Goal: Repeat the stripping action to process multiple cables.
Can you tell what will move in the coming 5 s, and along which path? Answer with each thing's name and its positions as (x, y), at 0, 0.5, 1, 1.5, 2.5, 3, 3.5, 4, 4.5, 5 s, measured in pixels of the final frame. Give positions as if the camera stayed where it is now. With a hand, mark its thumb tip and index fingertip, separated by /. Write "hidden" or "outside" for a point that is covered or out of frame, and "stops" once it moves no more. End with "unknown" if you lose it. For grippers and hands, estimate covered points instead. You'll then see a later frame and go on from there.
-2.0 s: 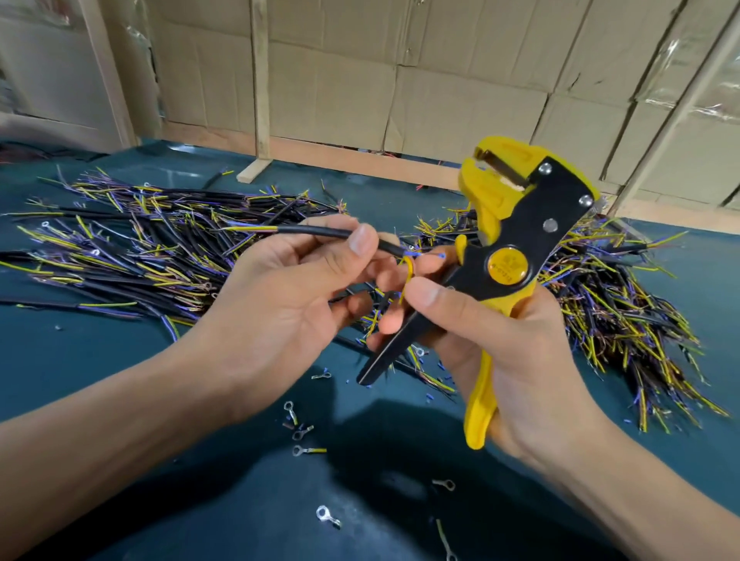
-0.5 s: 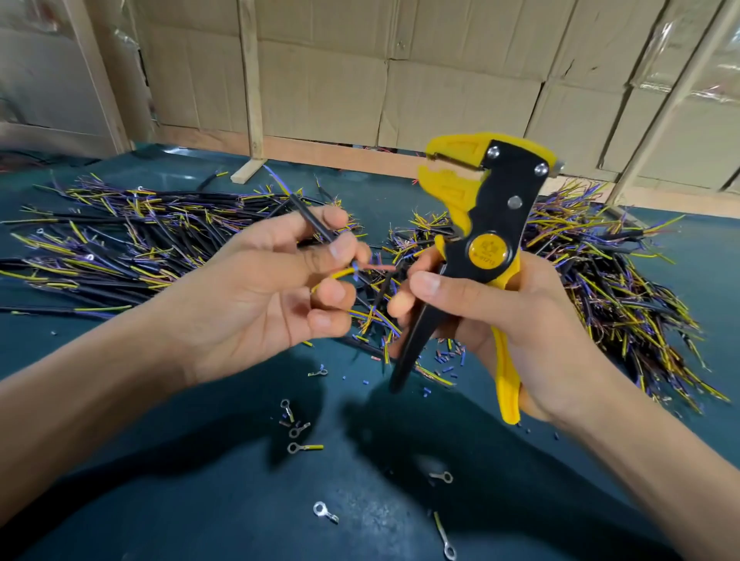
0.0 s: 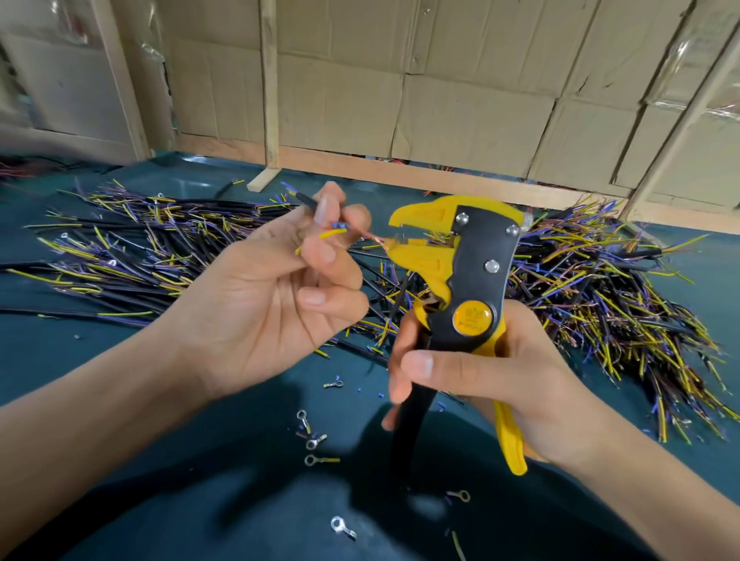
yellow and black wire stripper: (472, 318) (454, 336) (456, 330) (480, 299) (644, 228) (497, 299) (508, 296) (510, 277) (516, 226) (508, 265)
short black three-core cable: (336, 233) (325, 224) (311, 226) (289, 219) hidden hidden hidden hidden hidden hidden
black cable with ring terminal: hidden hidden hidden hidden (391, 368) (402, 337) (435, 302) (430, 295) hidden hidden
bunch of black cables: (145, 274) (145, 274) (145, 274) (145, 274) (145, 274) (145, 274) (145, 274) (145, 274) (212, 286) (205, 307)
right hand: (411, 366)/(399, 334) (394, 377)/(383, 333) (389, 364)/(388, 367) (423, 310)/(409, 332) (555, 226)/(572, 224) (438, 368)/(446, 359) (476, 375)/(469, 338) (458, 327)/(463, 309) (445, 243)/(473, 228) (441, 284)/(466, 271)

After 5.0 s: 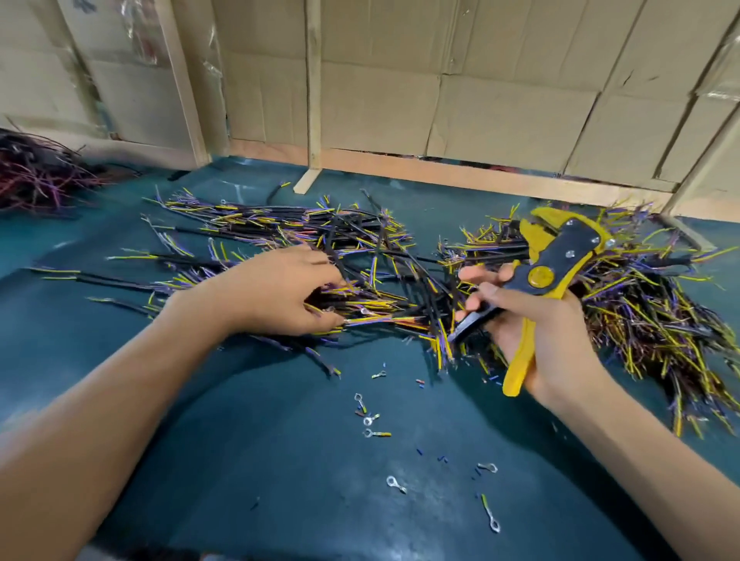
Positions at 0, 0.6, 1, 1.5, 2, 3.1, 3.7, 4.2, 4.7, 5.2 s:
yellow and black wire stripper: (540, 278) (521, 288) (535, 289) (533, 287) (538, 294) (529, 293) (538, 288) (545, 281) (537, 285) (536, 286)
bunch of black cables: (277, 307) (274, 295) (320, 311) stops
black cable with ring terminal: hidden hidden hidden hidden (370, 257) (422, 278) (415, 282) hidden hidden hidden
left hand: (344, 317)/(342, 282) (315, 307)/(335, 292) (327, 312)/(327, 293) (341, 306)/(337, 305) (376, 266)/(381, 263) (438, 260)/(452, 224) (430, 252)/(457, 224) (355, 298)/(364, 294) (361, 305)/(375, 295) (359, 304)/(371, 293)
right hand: (479, 292)/(502, 282) (469, 303)/(480, 295) (480, 301)/(490, 294) (479, 301)/(485, 293) (480, 306)/(492, 300) (464, 289)/(475, 301) (473, 295)/(480, 291) (485, 292)/(490, 283) (477, 295)/(481, 286) (478, 296)/(484, 287)

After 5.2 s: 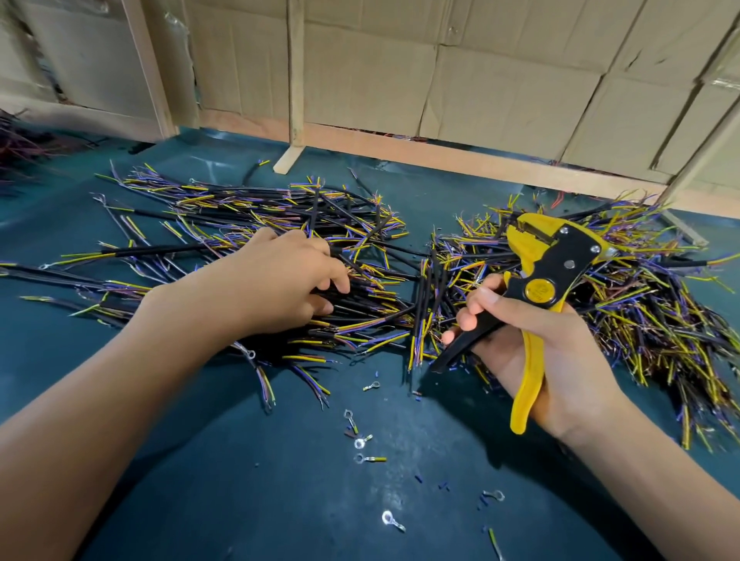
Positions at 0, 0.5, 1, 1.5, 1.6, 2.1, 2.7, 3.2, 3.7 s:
yellow and black wire stripper: (539, 291) (541, 290) (550, 285) (585, 278) (574, 282) (555, 296) (510, 316) (512, 329) (531, 320)
short black three-core cable: hidden (324, 248) (363, 210) (404, 266) (415, 276) (418, 276) (388, 231) (404, 246) (382, 218)
left hand: (338, 302)/(351, 289) (305, 252)/(346, 252) (326, 184)/(338, 188) (377, 252)/(380, 250) (399, 278)/(413, 263) (445, 276)/(454, 280) (406, 223)/(415, 223) (423, 244)/(430, 239) (396, 216)/(413, 198)
right hand: (473, 300)/(480, 290) (474, 302)/(481, 290) (487, 288)/(489, 284) (501, 287)/(515, 276) (494, 298)/(503, 279) (469, 322)/(480, 294) (485, 320)/(438, 322) (484, 315)/(445, 329) (484, 321)/(450, 337)

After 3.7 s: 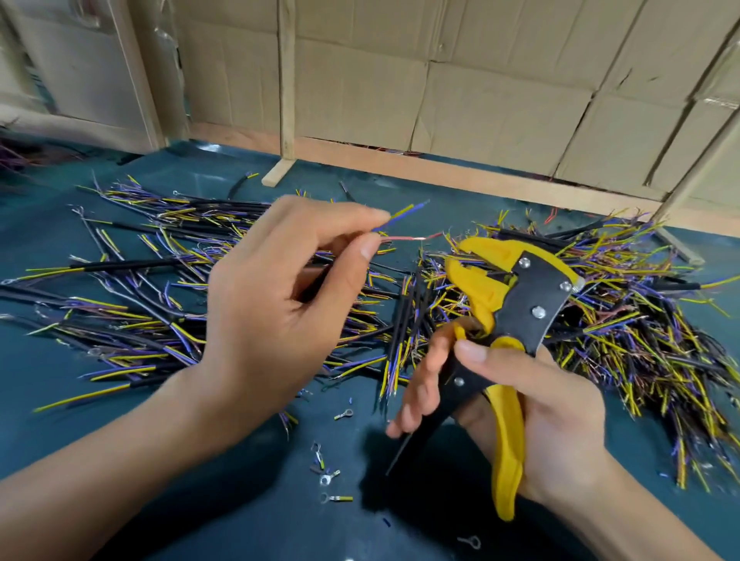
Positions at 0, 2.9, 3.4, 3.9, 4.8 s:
yellow and black wire stripper: (505, 352) hidden (537, 329) hidden hidden
left hand: (363, 235)/(379, 216) (322, 336)/(337, 324) (366, 312)/(359, 310) unknown

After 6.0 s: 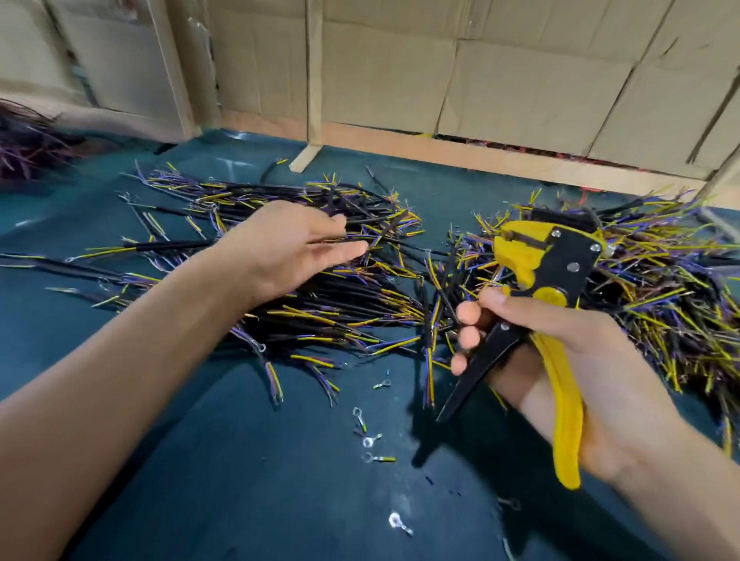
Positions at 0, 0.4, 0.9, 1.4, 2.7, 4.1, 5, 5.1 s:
yellow and black wire stripper: (547, 303) (553, 302) (560, 301) (568, 297) (607, 284) (528, 329) (581, 293) (572, 298)
short black three-core cable: hidden hidden (424, 215) (410, 221) hidden hidden hidden hidden
black cable with ring terminal: hidden hidden (438, 253) (405, 286) hidden hidden hidden hidden
short black three-core cable: hidden hidden (394, 343) (394, 343) (383, 342) (411, 258) (429, 222) (417, 199)
left hand: (346, 228)/(351, 223) (394, 357)/(389, 343) (344, 169)/(345, 181) (324, 169)/(339, 183) (347, 334)/(352, 322) (397, 196)/(387, 184) (442, 279)/(461, 241) (434, 250)/(449, 215)
right hand: (485, 296)/(483, 299) (491, 291)/(489, 296) (500, 292)/(485, 293) (501, 295)/(500, 293) (527, 272)/(531, 260) (452, 371)/(434, 335) (506, 300)/(497, 293) (512, 301)/(482, 309)

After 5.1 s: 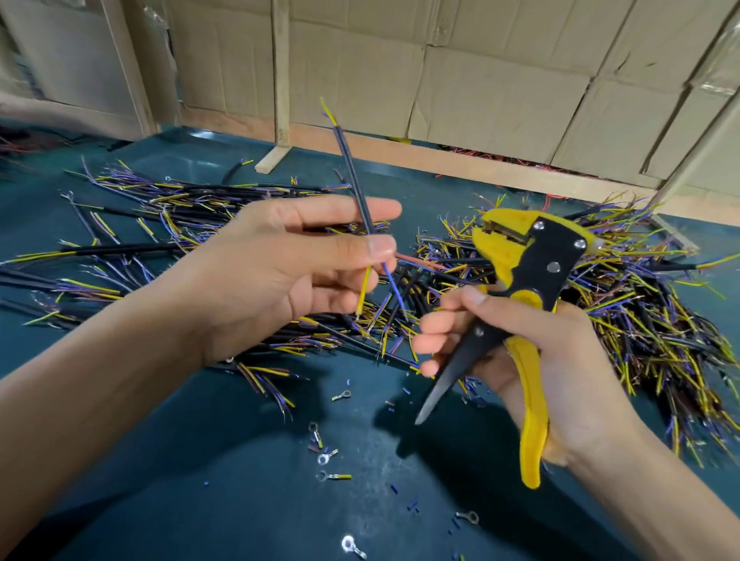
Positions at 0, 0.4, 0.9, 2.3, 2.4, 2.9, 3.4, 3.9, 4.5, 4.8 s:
yellow and black wire stripper: (524, 304) (504, 346) (508, 350) hidden hidden (573, 285) (557, 297) (542, 309) (505, 334) (508, 331)
short black three-core cable: (361, 202) (361, 187) (366, 201) (307, 196) (341, 217) (421, 279) hidden hidden hidden hidden
short black three-core cable: hidden hidden hidden hidden hidden hidden (353, 303) (350, 214) (387, 232) (391, 229)
left hand: (385, 255)/(405, 219) (393, 247)/(413, 210) (400, 249)/(423, 219) (396, 230)/(367, 214) (425, 272)/(399, 254) (379, 324)/(379, 322) (354, 303)/(374, 306) (353, 216)/(367, 212) (385, 239)/(400, 224) (427, 293)/(426, 240)
right hand: (466, 307)/(439, 315) (438, 328)/(421, 349) (438, 346)/(442, 373) unknown

